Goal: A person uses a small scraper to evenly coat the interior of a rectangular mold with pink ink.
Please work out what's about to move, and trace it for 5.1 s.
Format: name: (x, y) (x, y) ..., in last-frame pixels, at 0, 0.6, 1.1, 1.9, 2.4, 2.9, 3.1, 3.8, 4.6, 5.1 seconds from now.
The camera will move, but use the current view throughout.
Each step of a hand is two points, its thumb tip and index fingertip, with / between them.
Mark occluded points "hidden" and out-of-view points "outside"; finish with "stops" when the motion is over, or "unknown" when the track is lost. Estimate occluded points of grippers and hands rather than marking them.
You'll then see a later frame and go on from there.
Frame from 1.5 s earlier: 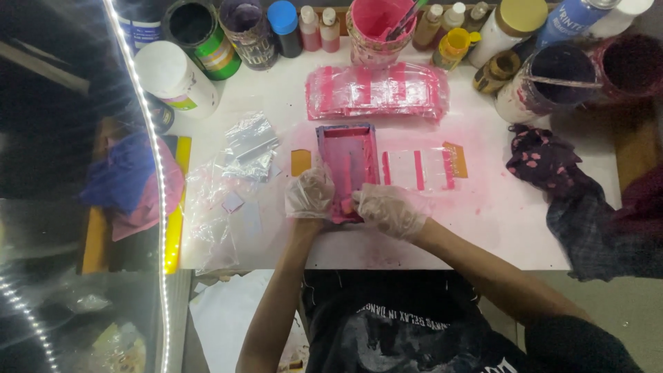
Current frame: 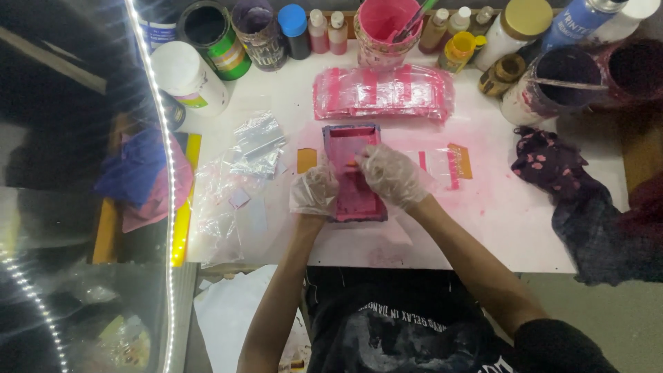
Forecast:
pink-inked rectangular mold frame: (354, 173) (354, 172) (352, 172) (352, 169) (353, 172) (353, 171) (354, 172) (334, 171) (377, 213) (415, 225)
small orange scraper: (353, 165) (343, 164) (350, 202) (350, 202) (344, 128) (350, 126) (350, 126) (328, 123) (404, 170) (462, 210)
left hand: (332, 167)/(326, 173) (333, 168)/(325, 170) (335, 162)/(326, 162) (339, 166)/(328, 160) (340, 166)/(327, 157) (342, 169)/(328, 157) (339, 166)/(324, 151) (317, 167)/(307, 154) (361, 194)/(356, 181) (404, 196)/(406, 188)
right hand: (358, 169)/(361, 170) (352, 176)/(351, 174) (352, 205)/(356, 201) (359, 208)/(353, 202) (350, 130)/(350, 127) (423, 113)/(412, 101) (427, 125)/(413, 107) (411, 126)/(399, 113) (488, 125)/(458, 115) (447, 151)/(448, 139)

